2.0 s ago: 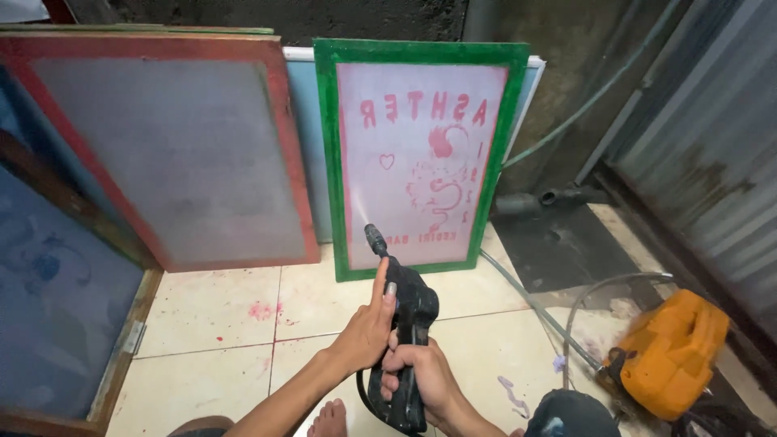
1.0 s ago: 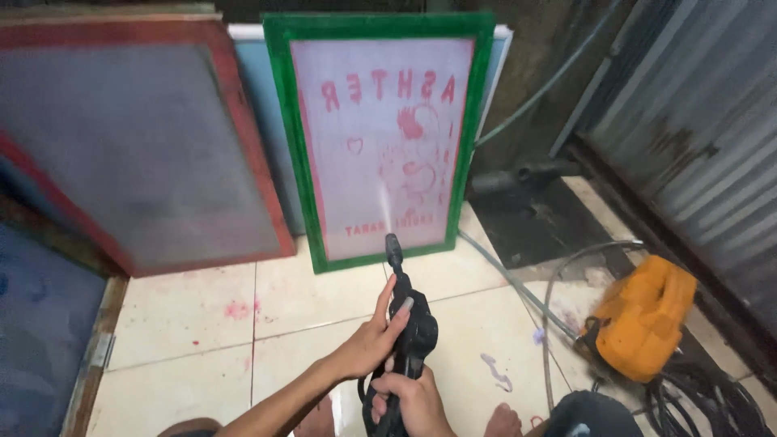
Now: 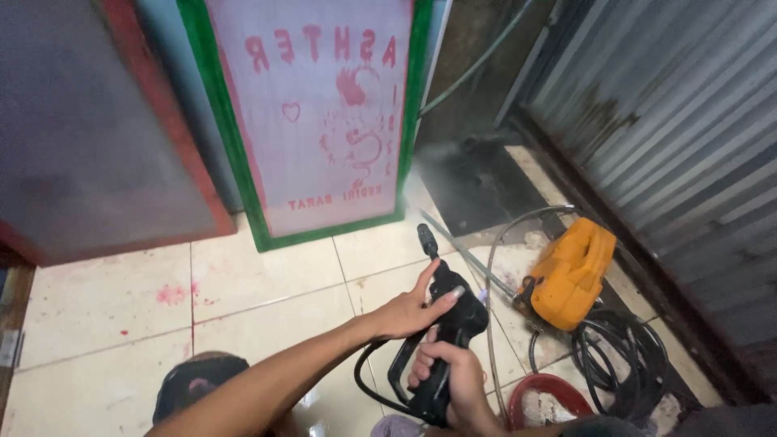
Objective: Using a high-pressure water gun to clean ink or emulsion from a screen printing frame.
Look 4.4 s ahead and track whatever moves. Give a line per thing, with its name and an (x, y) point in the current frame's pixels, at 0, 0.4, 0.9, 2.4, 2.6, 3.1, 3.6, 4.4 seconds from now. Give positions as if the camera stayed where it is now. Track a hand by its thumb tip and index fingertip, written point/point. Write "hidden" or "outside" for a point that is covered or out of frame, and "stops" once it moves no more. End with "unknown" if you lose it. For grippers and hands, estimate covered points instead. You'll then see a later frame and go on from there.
black pressure washer spray gun: (455, 318) (447, 312) (397, 304) (436, 327) (457, 329) (452, 318) (433, 305) (437, 255)
left hand: (455, 297)/(442, 258) (447, 302)/(412, 261) (384, 294)/(349, 259) (443, 292)/(415, 275) (465, 296)/(441, 273) (468, 310)/(437, 248) (442, 284)/(406, 236) (444, 225)/(408, 187)
right hand: (421, 347)/(433, 344) (435, 356)/(436, 346) (395, 356)/(391, 344) (407, 362)/(413, 361) (420, 361)/(430, 364) (413, 366)/(419, 361) (403, 357)/(409, 344) (403, 304)/(408, 310)

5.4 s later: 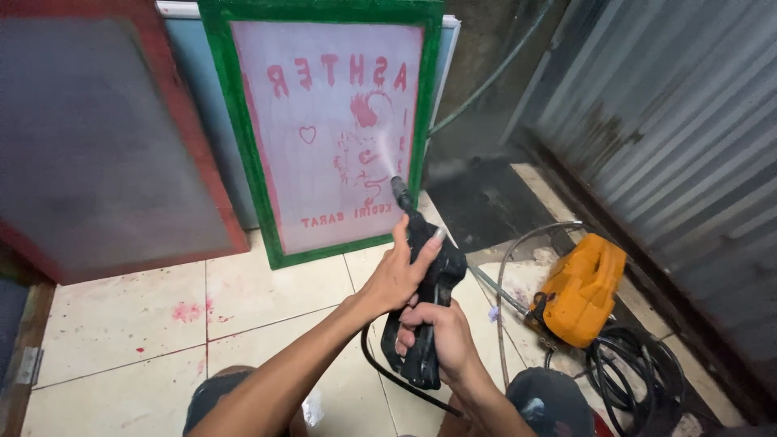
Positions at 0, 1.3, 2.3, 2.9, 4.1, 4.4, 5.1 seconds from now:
black pressure washer spray gun: (433, 269) (389, 255) (432, 244) (368, 246) (411, 166) (411, 174) (456, 179)
left hand: (437, 238)/(405, 215) (386, 227)/(365, 197) (438, 215)/(403, 184) (370, 219)/(325, 191) (423, 178)/(388, 133) (428, 190)/(386, 137) (465, 189)/(445, 135)
right hand: (405, 321)/(414, 317) (357, 318)/(369, 316) (402, 312)/(410, 299) (353, 326)/(355, 303) (401, 215)/(400, 213) (404, 223)/(403, 226) (429, 224)/(436, 235)

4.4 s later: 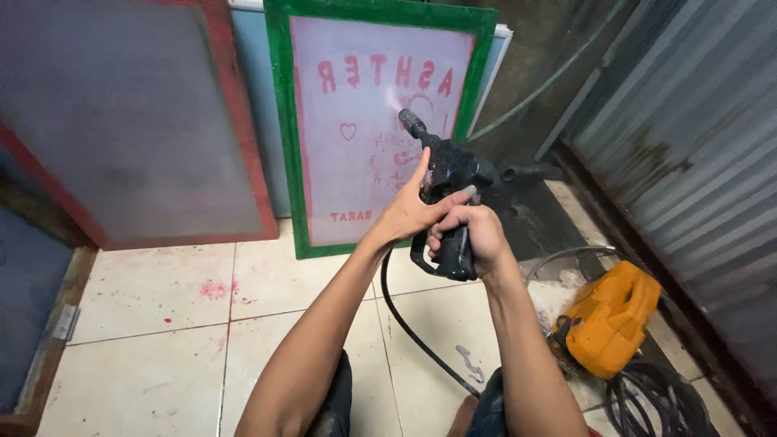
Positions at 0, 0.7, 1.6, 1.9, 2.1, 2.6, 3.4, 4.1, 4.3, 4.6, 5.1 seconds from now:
black pressure washer spray gun: (450, 180) (496, 189) (433, 173) (386, 175) (394, 179) (515, 197) (512, 193) (487, 187) (513, 193) (517, 204) (466, 269)
left hand: (467, 198)/(429, 142) (504, 201)/(488, 145) (439, 189)/(405, 138) (388, 186)/(352, 140) (398, 194)/(362, 145) (519, 215)/(489, 149) (519, 210)/(488, 146) (490, 191)/(468, 140) (517, 200)/(491, 148) (520, 207)/(501, 162) (402, 228)/(393, 231)
right hand: (438, 228)/(436, 230) (464, 231)/(469, 243) (407, 233)/(407, 246) (365, 237)/(367, 250) (370, 241)/(370, 252) (481, 256)/(480, 263) (477, 250)/(476, 257) (448, 240)/(445, 252) (474, 244)/(470, 255) (473, 250)/(470, 263) (443, 297)/(442, 304)

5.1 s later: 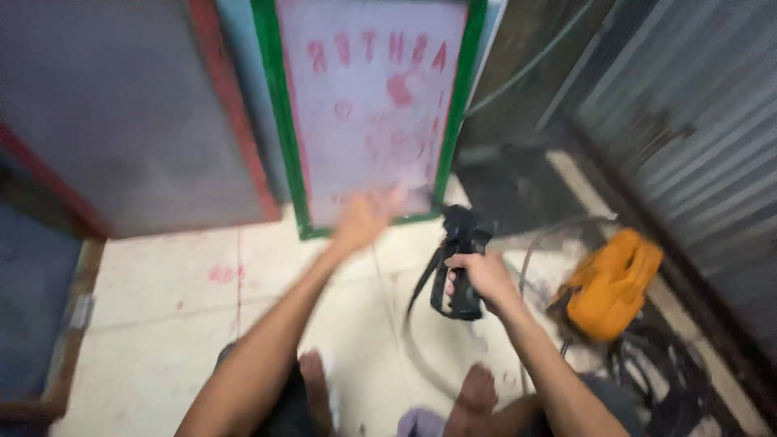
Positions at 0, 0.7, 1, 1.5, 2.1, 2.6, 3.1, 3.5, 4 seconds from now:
black pressure washer spray gun: (463, 240) (364, 348) (351, 344) (309, 337) (344, 268) (339, 273) (374, 268) (371, 280) (369, 289)
left hand: (398, 202)/(389, 206) (285, 218)/(283, 203) (262, 202)/(263, 206) (246, 242)/(237, 237) (250, 244)/(263, 233) (231, 254)/(251, 245) (251, 247)/(254, 239) stops
right hand: (442, 268)/(441, 275) (354, 411)/(359, 394) (345, 415)/(347, 399) (300, 391)/(305, 376) (342, 310)/(342, 295) (330, 322)/(340, 308) (333, 307)/(348, 299) (332, 316)/(345, 311) (331, 331)/(342, 323)

